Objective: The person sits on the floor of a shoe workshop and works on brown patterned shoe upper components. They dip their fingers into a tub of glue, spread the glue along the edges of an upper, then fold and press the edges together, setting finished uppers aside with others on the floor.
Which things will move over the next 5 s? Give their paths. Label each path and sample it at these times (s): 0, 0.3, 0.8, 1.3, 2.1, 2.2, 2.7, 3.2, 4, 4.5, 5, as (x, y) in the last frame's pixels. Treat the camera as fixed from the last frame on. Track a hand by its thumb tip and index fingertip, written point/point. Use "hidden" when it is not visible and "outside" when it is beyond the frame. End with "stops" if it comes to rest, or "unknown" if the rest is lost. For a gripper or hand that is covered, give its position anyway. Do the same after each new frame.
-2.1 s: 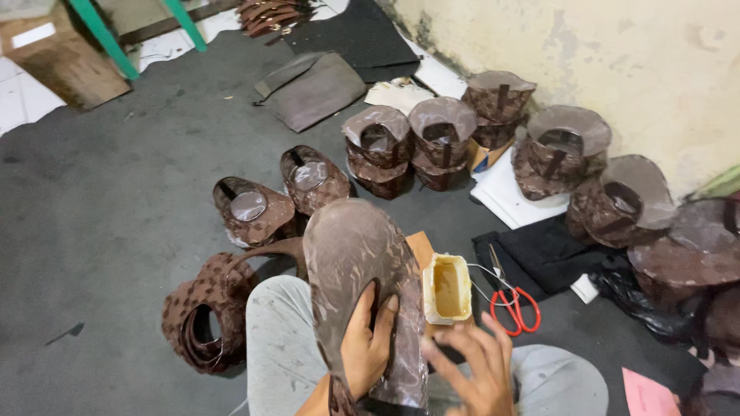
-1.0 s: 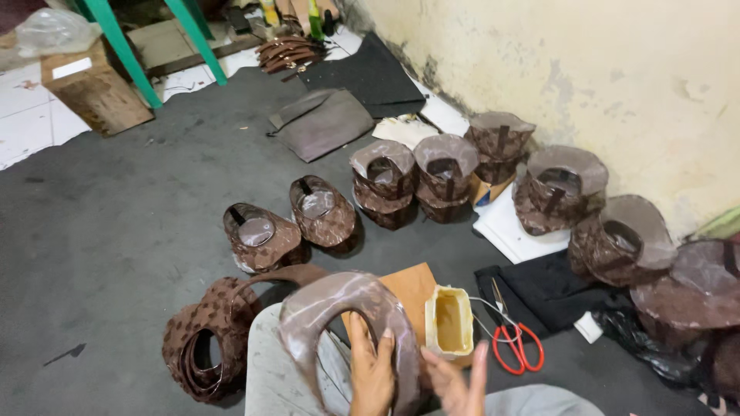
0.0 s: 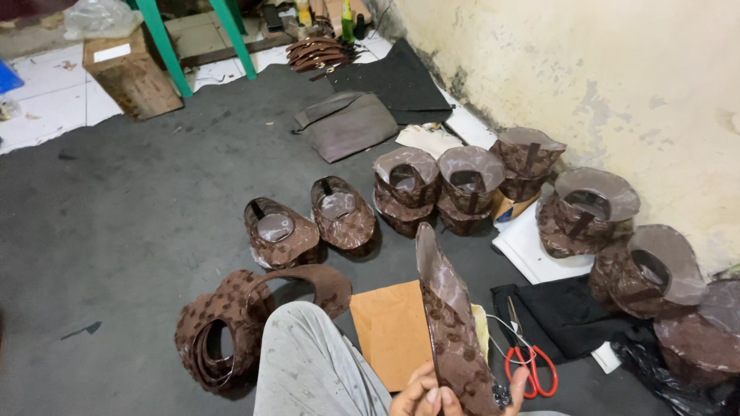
brown patterned shoe upper: (453, 324) (370, 225) (335, 203) (344, 205) (345, 209) (345, 208) (347, 206) (339, 206) (338, 199) stops
left hand: (443, 382)/(448, 374) (357, 278)/(379, 273) (334, 214)/(349, 204) (346, 227)/(341, 217) (361, 240)/(321, 222) (360, 242)/(319, 225) (365, 218)/(317, 210) (309, 205)/(303, 201) (332, 214)/(304, 211) (401, 286)/(401, 269) (423, 312)/(426, 301)
right hand: (452, 371)/(521, 363) (478, 372)/(542, 353) (535, 359)/(601, 344) (539, 364)/(590, 343) (532, 361)/(585, 341) (531, 360)/(584, 340) (532, 358)/(589, 339) (529, 355)/(583, 334) (529, 356)/(583, 334) (544, 326)/(591, 317) (519, 340)/(544, 322)

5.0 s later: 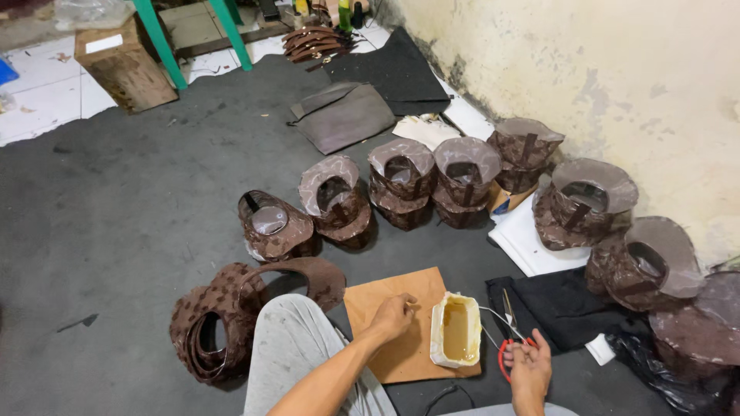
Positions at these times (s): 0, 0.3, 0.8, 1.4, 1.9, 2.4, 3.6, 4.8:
brown patterned shoe upper: (296, 274) (296, 274) (296, 274) (296, 274) (284, 276) (255, 252) (391, 345) (371, 353)
left hand: (415, 305)/(420, 293) (419, 315)/(425, 301) (419, 320)/(424, 304) (419, 317)/(422, 303) (259, 277)/(251, 261) (200, 274)/(191, 252) (393, 342)/(395, 322) (355, 352)/(366, 337)
right hand: (512, 333)/(538, 315) (513, 335)/(538, 318) (513, 335)/(537, 320) (511, 333)/(536, 316) (509, 328)/(537, 308) (508, 329)/(537, 309) outside/(520, 373) (437, 333)/(462, 335)

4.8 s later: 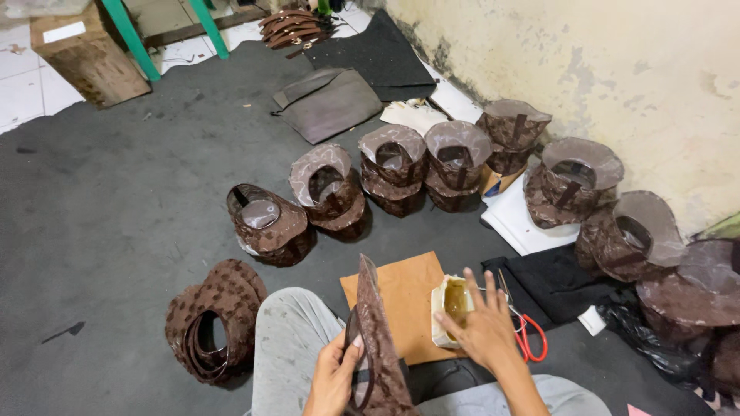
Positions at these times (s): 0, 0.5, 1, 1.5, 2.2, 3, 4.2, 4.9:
brown patterned shoe upper: (376, 341) (398, 318) (385, 318) (406, 329) (391, 331) (363, 335) (369, 358) (384, 364)
left hand: (361, 341)/(371, 325) (397, 343)/(393, 358) (395, 344)/(408, 331) (398, 346)/(414, 339) (385, 333)/(399, 337) (384, 349)/(376, 309) (397, 344)/(389, 315) (376, 328)/(380, 312)
right hand: (440, 317)/(464, 316) (497, 349)/(464, 342) outside/(439, 353) (481, 405)/(441, 338) (449, 404)/(434, 355) (454, 317)/(465, 316) (470, 385)/(434, 350) (475, 343)/(450, 339)

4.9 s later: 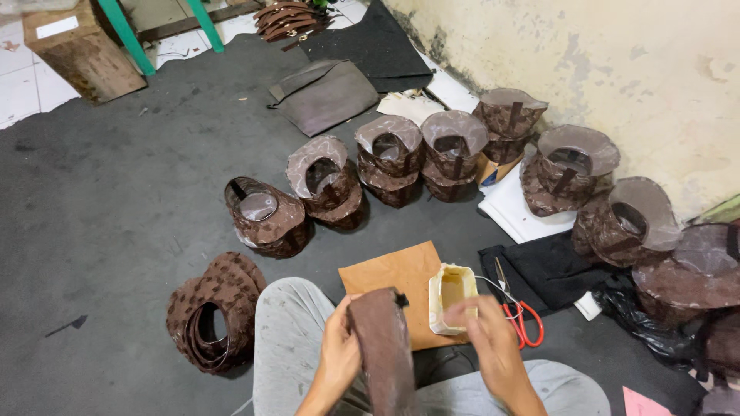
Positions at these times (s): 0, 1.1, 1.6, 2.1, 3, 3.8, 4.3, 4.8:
brown patterned shoe upper: (383, 351) (388, 341) (387, 338) (374, 344) (393, 342) (377, 337) (365, 337) (373, 336)
left hand: (373, 315)/(377, 299) (373, 308)/(377, 292) (375, 308)/(370, 294) (401, 339)/(409, 335) (408, 341)/(420, 329) (391, 316)/(402, 313) (395, 350)/(398, 338) (395, 334)/(402, 352)
right hand: (469, 327)/(446, 324) (510, 375)/(442, 360) (483, 374)/(442, 358) (451, 305)/(452, 296) (498, 355)/(441, 322) (494, 382)/(446, 343) (440, 301)/(452, 291) (513, 329)/(460, 323)

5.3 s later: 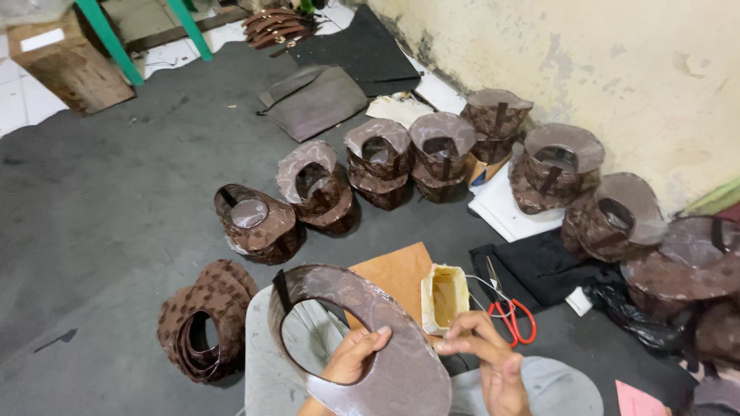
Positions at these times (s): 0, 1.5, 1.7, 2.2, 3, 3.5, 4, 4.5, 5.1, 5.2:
brown patterned shoe upper: (361, 341) (333, 347) (333, 345) (329, 347) (347, 351) (348, 345) (342, 341) (351, 340) (351, 335) (345, 341)
left hand: (381, 334)/(392, 350) (383, 343)/(396, 328) (376, 332)/(389, 319) (370, 347)/(377, 321) (392, 358)/(396, 326) (388, 347)/(395, 321) (377, 344)/(379, 322) (386, 347)/(385, 317) (386, 345)/(383, 314) (377, 341)/(373, 313)
right hand: (521, 357)/(440, 350) (461, 331)/(432, 321) (459, 334)/(432, 326) (432, 310)/(451, 313) (529, 344)/(446, 338) (505, 371)/(442, 328) (432, 297)/(445, 291) (517, 356)/(447, 327) (487, 353)/(443, 303) (456, 332)/(432, 308)

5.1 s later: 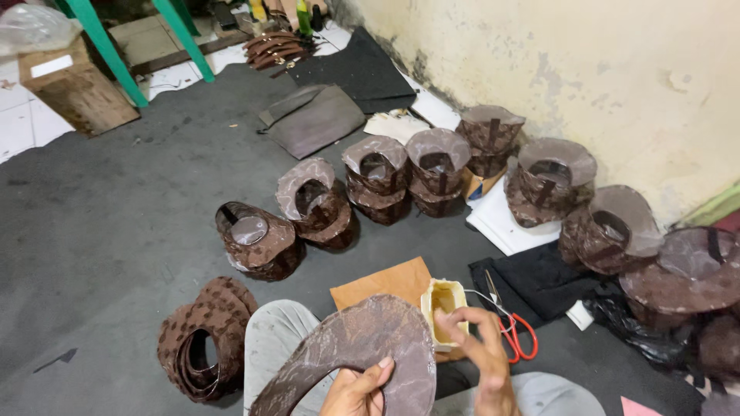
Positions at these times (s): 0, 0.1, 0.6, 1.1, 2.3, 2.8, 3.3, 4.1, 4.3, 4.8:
brown patterned shoe upper: (349, 352) (343, 358) (346, 356) (367, 348) (357, 346) (365, 340) (364, 339) (345, 335) (343, 340) (351, 327)
left hand: (385, 362)/(381, 330) (376, 358)/(371, 330) (366, 365)/(370, 355) (387, 357)/(394, 344) (383, 378)/(377, 373) (406, 371)/(411, 346) (400, 368)/(402, 352) (379, 363)/(369, 338) (385, 355)/(379, 336) (387, 343)/(381, 344)
right hand: (484, 369)/(440, 319) (453, 348)/(429, 324) (436, 320)/(451, 328) (507, 372)/(427, 358) (446, 317)/(458, 323) (509, 383)/(438, 349) (482, 412)/(435, 363) (434, 325)/(448, 318) (451, 339)/(449, 339) (458, 413)/(422, 369)

